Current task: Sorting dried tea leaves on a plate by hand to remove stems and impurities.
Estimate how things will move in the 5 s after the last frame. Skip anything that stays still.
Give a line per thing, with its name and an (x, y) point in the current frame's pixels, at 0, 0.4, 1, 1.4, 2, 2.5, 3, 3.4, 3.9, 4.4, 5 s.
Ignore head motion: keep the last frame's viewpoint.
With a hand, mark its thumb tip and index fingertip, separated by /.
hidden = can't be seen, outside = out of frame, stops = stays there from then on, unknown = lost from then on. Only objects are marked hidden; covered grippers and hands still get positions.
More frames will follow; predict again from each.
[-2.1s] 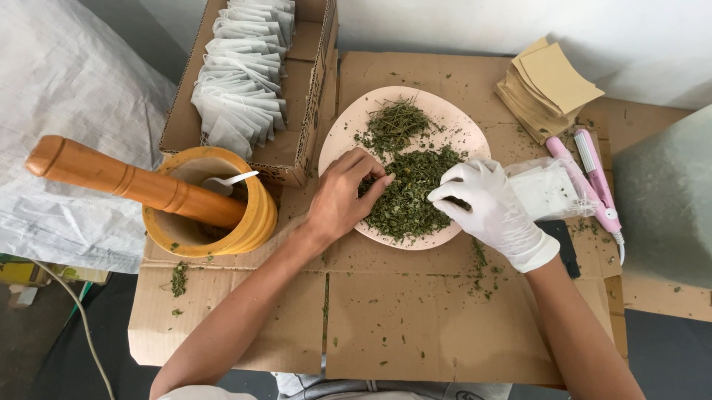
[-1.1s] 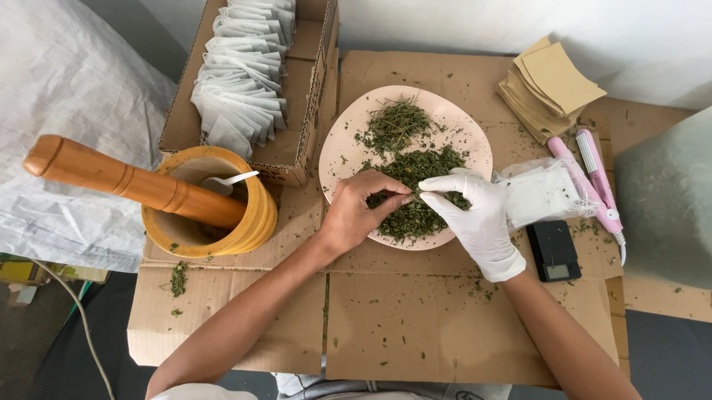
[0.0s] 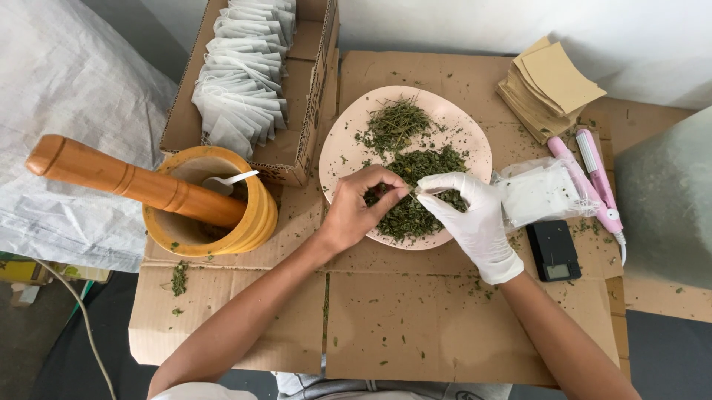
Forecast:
thin tea stem: (412, 190) (395, 143) hidden hidden hidden hidden hidden hidden hidden hidden hidden
left hand: (403, 192)/(406, 191) (391, 146)/(393, 147) (392, 125)/(390, 108) (398, 207)/(406, 184) (397, 187)/(414, 180) (405, 195)/(416, 184) (396, 193)/(403, 182) (389, 213)/(397, 200) (400, 196)/(399, 195) (411, 188)/(409, 190) (407, 173)/(402, 185)
right hand: (414, 196)/(420, 183) (444, 171)/(448, 167) (447, 169)/(457, 161) (443, 169)/(450, 163) (435, 177)/(438, 170) (421, 194)/(422, 187) (411, 202)/(413, 193) (416, 200)/(413, 191) (411, 204)/(411, 187) (423, 189)/(422, 188) (434, 180)/(436, 174)

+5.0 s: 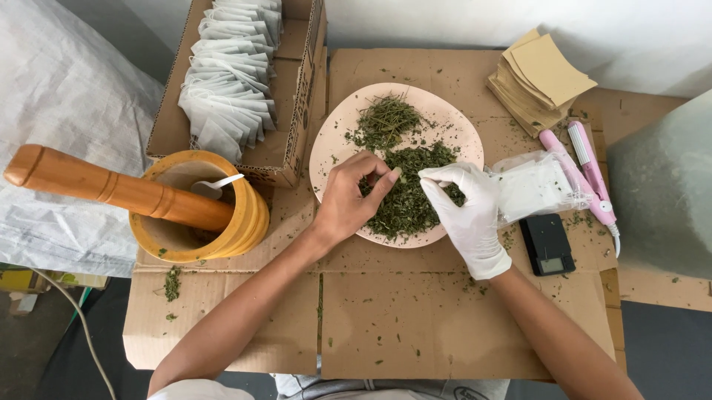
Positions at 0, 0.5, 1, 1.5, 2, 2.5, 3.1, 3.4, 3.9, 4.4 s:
thin tea stem: hidden hidden hidden hidden hidden (419, 193) (414, 188) (413, 138) hidden hidden
left hand: (394, 172)/(389, 185) (390, 202)/(388, 175) (393, 190)/(390, 175) (394, 191)/(392, 176) (395, 190)/(393, 177) (410, 201)/(413, 188) (404, 190)/(410, 181) (382, 164)/(385, 151) (381, 177)/(383, 173) (384, 218)/(383, 182)
right hand: (421, 178)/(423, 172) (446, 159)/(452, 156) (441, 190)/(442, 192) (439, 201)/(448, 209) (436, 203)/(447, 211) (425, 191)/(430, 194) (419, 189)/(420, 189) (418, 139)/(421, 141) (388, 112)/(391, 103) (401, 204)/(401, 172)

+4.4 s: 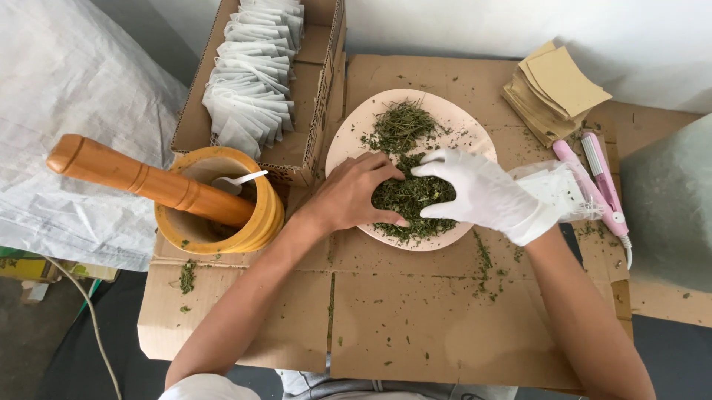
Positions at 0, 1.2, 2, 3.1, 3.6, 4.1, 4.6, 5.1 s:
left hand: (399, 219)/(400, 183) (392, 221)/(403, 170) (389, 190)/(417, 175) (381, 204)/(392, 186) (391, 199)/(401, 188) (403, 195)/(404, 177) (388, 161)/(389, 160) (416, 156)/(412, 135)
right hand: (417, 206)/(417, 175) (417, 208)/(408, 175) (433, 181)/(418, 166) (425, 181)/(415, 168) (403, 194)/(406, 187) (416, 179)/(416, 175) (440, 157)/(439, 148) (442, 172)/(445, 156)

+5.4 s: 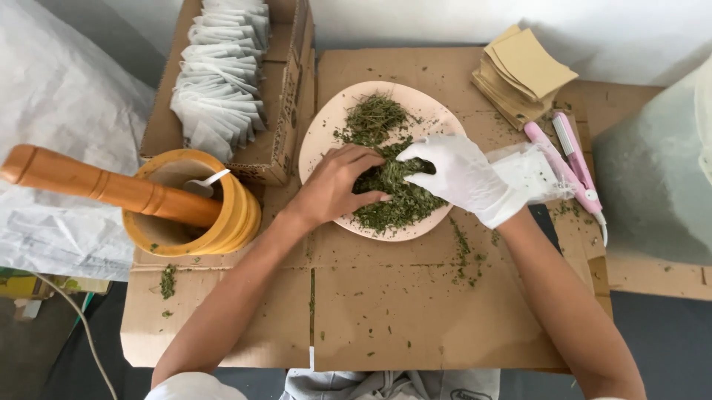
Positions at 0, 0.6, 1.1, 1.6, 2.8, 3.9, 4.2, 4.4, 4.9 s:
pile of dried tea leaves: (396, 189) (393, 189) (376, 195) (376, 199) (381, 190) (389, 180) stops
left hand: (385, 199)/(383, 167) (385, 187)/(382, 168) (393, 184)/(394, 182) (393, 179)/(392, 175) (371, 193)/(380, 178) (367, 187)/(376, 173) (366, 185)/(375, 180) (361, 183)/(375, 179) (363, 192)/(363, 186)
right hand: (406, 178)/(405, 160) (395, 180)/(390, 151) (374, 174)/(373, 142) (371, 184)/(371, 126) (387, 186)/(379, 154) (432, 171)/(408, 162) (436, 172)/(410, 160) stops

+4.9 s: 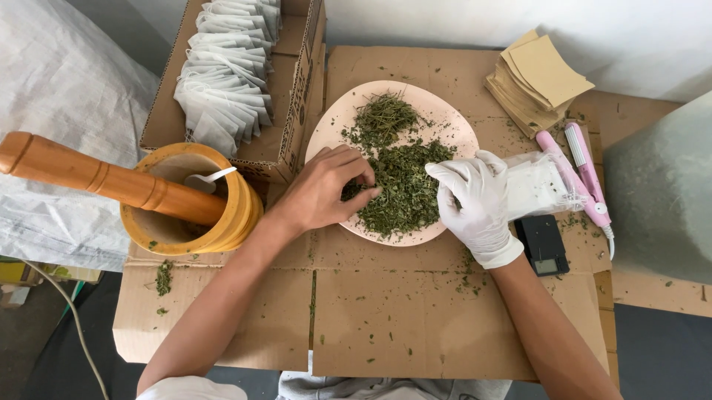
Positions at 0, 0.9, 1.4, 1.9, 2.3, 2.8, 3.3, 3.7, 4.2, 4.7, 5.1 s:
left hand: (371, 194)/(371, 187) (370, 195)/(368, 194) (381, 202)/(384, 201) (386, 202)/(390, 201) (384, 200)/(390, 200) (379, 195)/(384, 193) (386, 200)/(389, 197) (396, 206)/(398, 187) (390, 187)/(391, 187) (379, 118)/(374, 99) (406, 210)/(407, 168)
right hand: (450, 177)/(424, 165) (449, 177)/(424, 165) (405, 197)/(400, 184) (401, 202)/(401, 197) (405, 198)/(403, 197) (410, 194)/(408, 192) (404, 195)/(402, 193) (409, 195)/(408, 194) (410, 191)/(410, 184) (421, 181)/(418, 175) (432, 171)/(433, 171)

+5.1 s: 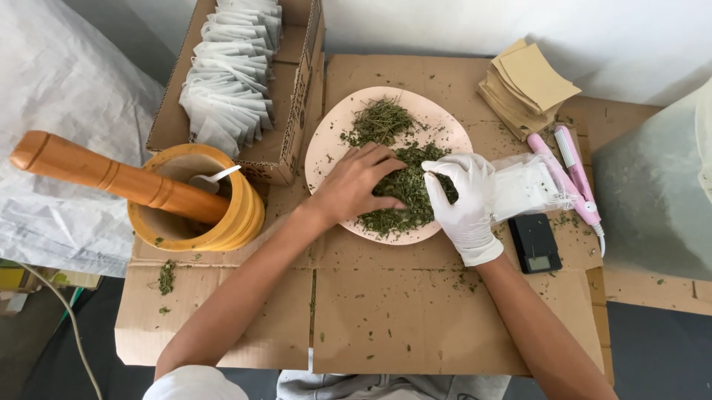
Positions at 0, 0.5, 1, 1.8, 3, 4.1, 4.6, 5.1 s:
thin tea stem: hidden hidden hidden (405, 185) (410, 177) (408, 179) (374, 107) hidden
left hand: (402, 209)/(403, 169) (382, 185)/(400, 166) (388, 188)/(393, 182) (398, 189)/(399, 186) (402, 180)/(406, 176) (400, 181)/(402, 182) (372, 113)/(372, 118) (386, 210)/(382, 165)
right hand: (426, 171)/(427, 170) (425, 170)/(422, 169) (410, 183)/(412, 173) (422, 179)/(408, 173) (408, 183)/(414, 168) (409, 181)/(412, 178) (416, 178)/(414, 170) (423, 175)/(419, 168)

